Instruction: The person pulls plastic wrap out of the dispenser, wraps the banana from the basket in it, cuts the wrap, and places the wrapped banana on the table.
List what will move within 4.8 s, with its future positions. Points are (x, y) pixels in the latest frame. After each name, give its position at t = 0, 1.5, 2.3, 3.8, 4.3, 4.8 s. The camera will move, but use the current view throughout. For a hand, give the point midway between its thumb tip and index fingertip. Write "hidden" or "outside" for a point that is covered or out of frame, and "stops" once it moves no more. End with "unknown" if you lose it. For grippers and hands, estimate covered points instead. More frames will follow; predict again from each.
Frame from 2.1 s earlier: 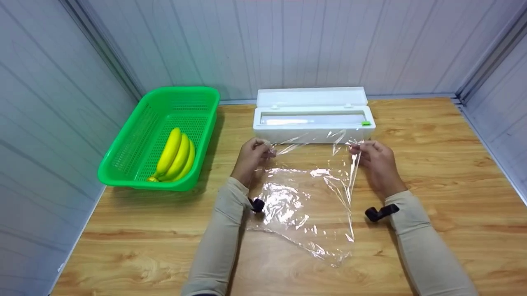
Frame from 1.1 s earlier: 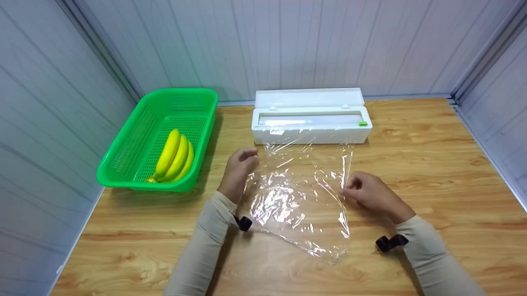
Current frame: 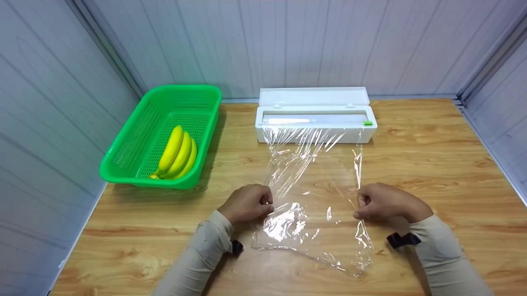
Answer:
left hand: (268, 205) (271, 214) (270, 216) (270, 208) (269, 205) (267, 196)
right hand: (358, 212) (370, 211) (370, 211) (367, 204) stops

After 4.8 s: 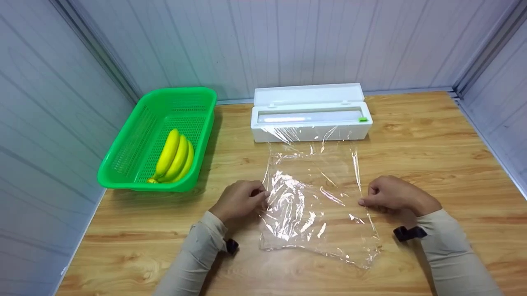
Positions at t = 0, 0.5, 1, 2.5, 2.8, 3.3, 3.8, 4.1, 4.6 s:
left hand: (264, 195) (255, 186) (238, 172) (187, 160) (184, 162) (178, 159) (168, 153) stops

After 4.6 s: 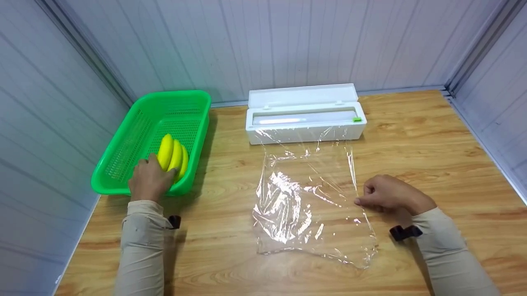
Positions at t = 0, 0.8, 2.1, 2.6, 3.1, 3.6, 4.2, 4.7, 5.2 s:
bunch of yellow bananas: (170, 160) (173, 160) (170, 144) (168, 141) (173, 138) (184, 137) (204, 139) (228, 146) (247, 152)
left hand: (162, 161) (167, 165) (160, 150) (158, 148) (161, 147) (173, 146) (193, 146) (216, 151) (234, 156)

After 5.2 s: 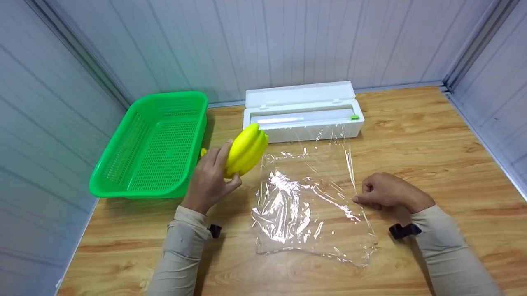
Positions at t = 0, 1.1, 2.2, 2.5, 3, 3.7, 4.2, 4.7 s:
bunch of yellow bananas: (244, 152) (276, 166) (300, 175) (303, 178) stops
left hand: (231, 156) (266, 165) (290, 172) stops

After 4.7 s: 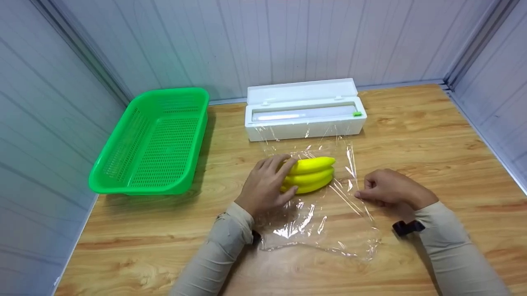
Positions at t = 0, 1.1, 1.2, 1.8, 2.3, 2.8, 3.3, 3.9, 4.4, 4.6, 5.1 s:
left hand: (294, 172) (270, 190) (270, 192) (266, 211) (269, 220) (276, 243) (265, 239) (267, 221) (268, 218) (269, 221) (267, 206)
right hand: (361, 195) (356, 187) (355, 189) (345, 208) (346, 236) (345, 248) (347, 246) (348, 235) (347, 230) (348, 226) (343, 214)

